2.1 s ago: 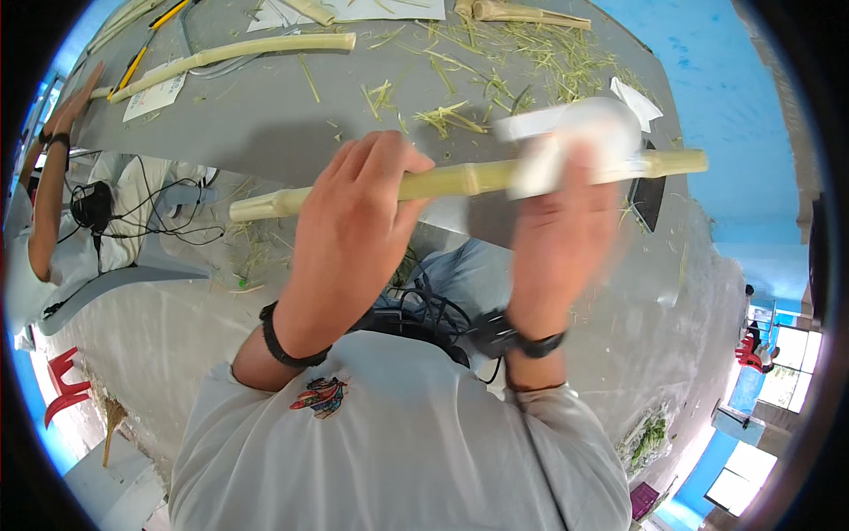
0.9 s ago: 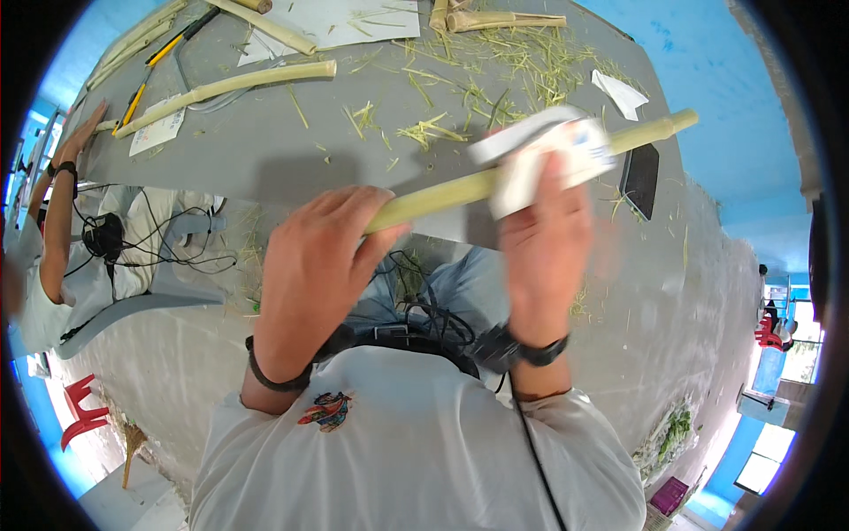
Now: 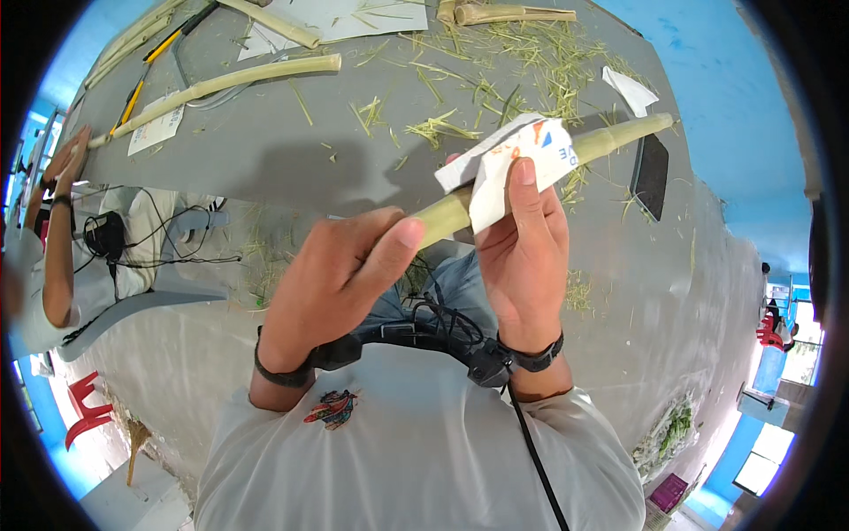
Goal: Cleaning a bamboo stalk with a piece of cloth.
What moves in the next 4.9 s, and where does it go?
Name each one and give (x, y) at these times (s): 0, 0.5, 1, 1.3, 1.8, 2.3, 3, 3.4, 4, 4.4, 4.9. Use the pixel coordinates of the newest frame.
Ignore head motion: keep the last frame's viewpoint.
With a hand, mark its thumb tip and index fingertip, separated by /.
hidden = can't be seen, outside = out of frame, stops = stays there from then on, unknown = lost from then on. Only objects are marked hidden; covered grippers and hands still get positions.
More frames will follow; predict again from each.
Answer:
pale green bamboo stalk: (484, 199) (485, 176) (530, 159) (422, 107) (328, 96) (375, 160) (416, 177) (448, 175) (401, 200) (385, 230) (393, 171)
white cloth with orange and blue print: (512, 162) (576, 140) (489, 182) (439, 240) (594, 163) (569, 139) (614, 167) (627, 186) (626, 179) (647, 163) (645, 157)
left hand: (404, 227)/(387, 256) (404, 208)/(395, 178) (373, 137)/(409, 131) (400, 75)/(443, 68) (214, 131)/(240, 95) (324, 170)/(324, 142) (362, 187)/(370, 161) (361, 167)/(377, 160) (384, 226)/(375, 188) (384, 266)/(365, 232) (368, 186)/(368, 164)
right hand: (560, 160)/(532, 136) (579, 147)/(557, 127) (512, 185)/(481, 160) (452, 242)/(435, 207) (613, 177)/(587, 142) (586, 156)/(550, 126) (619, 176)/(595, 153) (629, 215)/(614, 171) (650, 209)/(628, 158) (649, 190)/(625, 152) (645, 189)/(628, 154)

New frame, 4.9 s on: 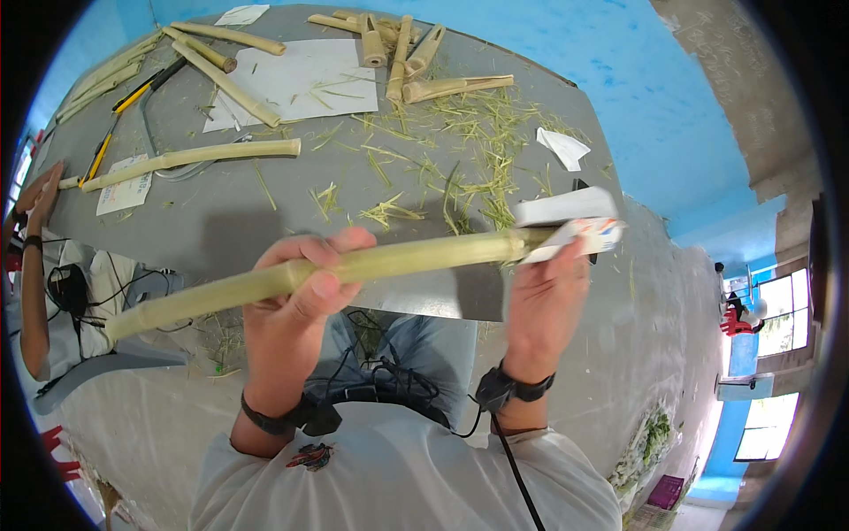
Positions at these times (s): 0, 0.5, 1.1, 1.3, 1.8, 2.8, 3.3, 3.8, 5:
pale green bamboo stalk: (356, 265) (355, 256) (351, 320) (350, 280) (386, 313) (427, 296) (408, 319) (428, 280) (427, 319)
white cloth with orange and blue print: (570, 223) (560, 235) (511, 229) (547, 227) (538, 252) (574, 294) (553, 272) (578, 288) (602, 319)
left hand: (338, 284)/(335, 261) (301, 244)/(325, 234) (340, 330)/(316, 330) (275, 255)/(300, 328) (384, 338)/(359, 321) (351, 282)/(352, 330) (381, 340)/(355, 332) (422, 418)/(405, 371) (409, 326)/(393, 309)
right hand: (570, 252)/(555, 222) (559, 272)/(557, 232) (537, 243)/(511, 228) (551, 253)/(536, 225) (572, 225)/(547, 230) (611, 250)/(581, 293) (575, 235)/(564, 268) (605, 247)/(588, 284) (637, 251)/(613, 318)

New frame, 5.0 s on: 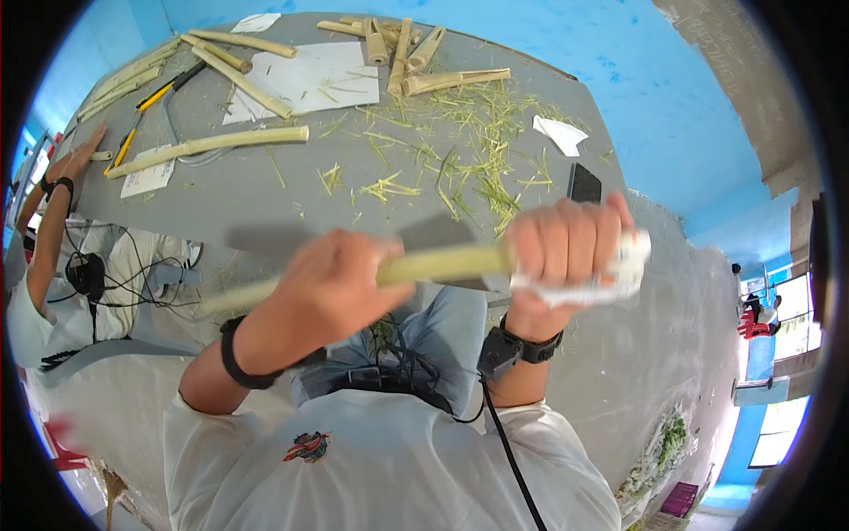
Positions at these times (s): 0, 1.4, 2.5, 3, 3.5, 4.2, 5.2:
pale green bamboo stalk: (411, 268) (420, 268) (405, 266) (397, 279) (395, 284) (384, 286) (383, 319)
white cloth with orange and blue print: (586, 268) (600, 273) (598, 273) (586, 297) (576, 308) (540, 271) (587, 339)
left hand: (399, 283)/(384, 267) (395, 293)/(395, 266) (406, 270)/(393, 248) (376, 282)/(356, 280) (365, 290)/(355, 266) (376, 294)/(356, 288) (382, 322)/(369, 314)
right hand: (615, 198)/(597, 267) (636, 209)/(614, 267) (636, 227)/(619, 275) (636, 261)/(624, 280) (605, 289)/(593, 292) (567, 198)/(556, 282) (637, 308)/(584, 360)

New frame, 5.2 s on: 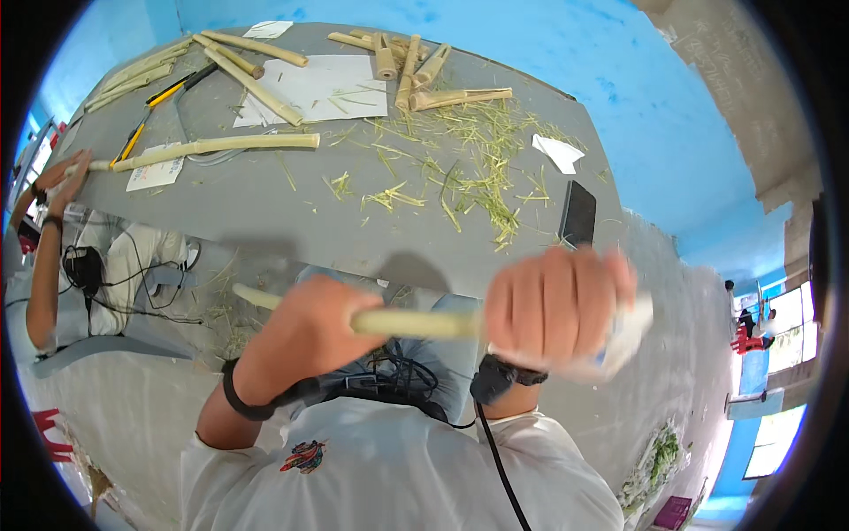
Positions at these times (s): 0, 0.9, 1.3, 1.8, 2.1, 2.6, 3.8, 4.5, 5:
pale green bamboo stalk: (391, 321) (382, 270) (394, 261) (409, 256) (411, 272) (438, 298) (374, 287) (363, 316) (357, 326)
white cloth with orange and blue print: (584, 339) (561, 246) (478, 252) (503, 242) (502, 258) (538, 295) (475, 269) (482, 303) (472, 327)
left hand: (386, 327)/(374, 319) (329, 293)/(319, 280) (360, 285)/(344, 274) (374, 276)/(347, 275) (383, 290)/(359, 285) (415, 327)/(397, 323) (360, 305)/(342, 298) (370, 332)/(350, 333) (363, 326)/(344, 317)
right hand: (629, 307)/(581, 360) (594, 204)/(583, 238) (517, 207)/(483, 238) (550, 221)/(510, 215) (565, 248)/(525, 229) (574, 243)/(546, 286) (496, 208)/(491, 262) (507, 223)/(505, 297) (497, 216)/(495, 298)

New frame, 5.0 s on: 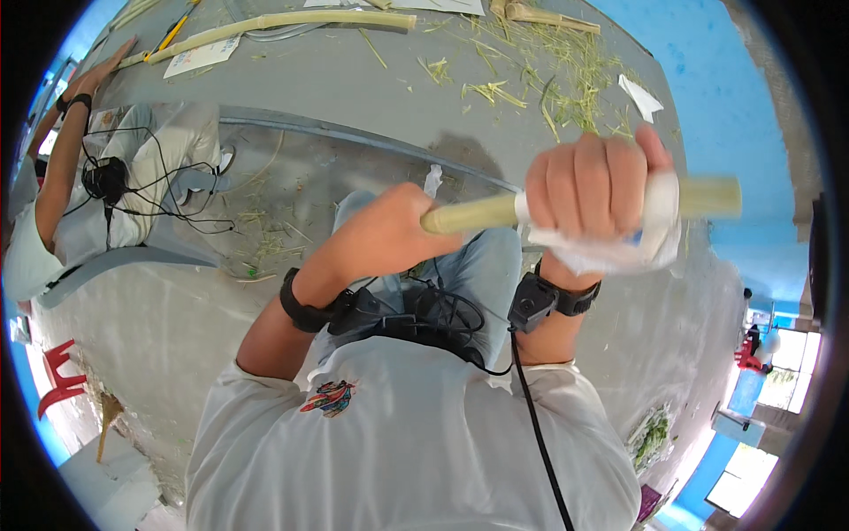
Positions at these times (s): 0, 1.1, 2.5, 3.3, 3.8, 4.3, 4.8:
pale green bamboo stalk: (458, 218) (467, 238) (487, 208) (480, 176) (468, 210) (469, 220) (462, 194)
white cloth with orange and blue print: (608, 232) (622, 247) (610, 229) (572, 194) (557, 214) (557, 240) (540, 224)
left hand: (447, 224)/(423, 212) (442, 245)/(422, 231) (455, 252)/(438, 238) (466, 198)/(436, 189) (463, 233)/(440, 218) (439, 229)/(431, 210) (431, 225)/(411, 216)
right hand: (650, 126)/(636, 206) (670, 164)/(648, 234) (657, 150)/(631, 230) (610, 134)/(593, 195) (590, 130)/(573, 203) (579, 139)/(533, 204) (581, 144)/(545, 226)

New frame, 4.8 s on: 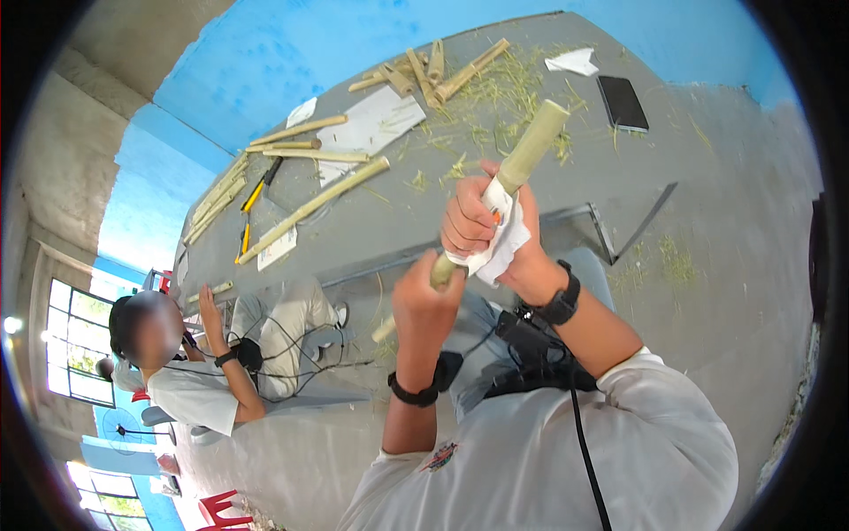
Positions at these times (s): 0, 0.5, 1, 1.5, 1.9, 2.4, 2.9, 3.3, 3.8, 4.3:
pale green bamboo stalk: (458, 250) (525, 349) (487, 352) (501, 359) (498, 345) (479, 333) (488, 330) (510, 273) (519, 272) (516, 248)
white cloth with orange and blue print: (494, 236) (592, 337) (536, 350) (551, 356) (553, 328) (541, 314) (536, 318) (562, 270) (564, 268) (558, 253)
left hand: (469, 281)/(454, 282) (536, 342)/(524, 326) (497, 356)/(479, 342) (515, 358)/(500, 338) (514, 344)/(496, 325) (497, 330)/(479, 311) (498, 329)/(484, 313) (507, 290)/(496, 286) (517, 288)/(508, 288) (507, 265)/(499, 247)
right hand: (478, 169)/(501, 234) (531, 253)/(575, 318) (504, 272)/(537, 338) (531, 267)/(558, 342) (518, 244)/(549, 313) (508, 227)/(528, 308) (526, 234)/(534, 305) (569, 198)/(566, 257) (539, 186)/(552, 244) (554, 173)/(561, 231)

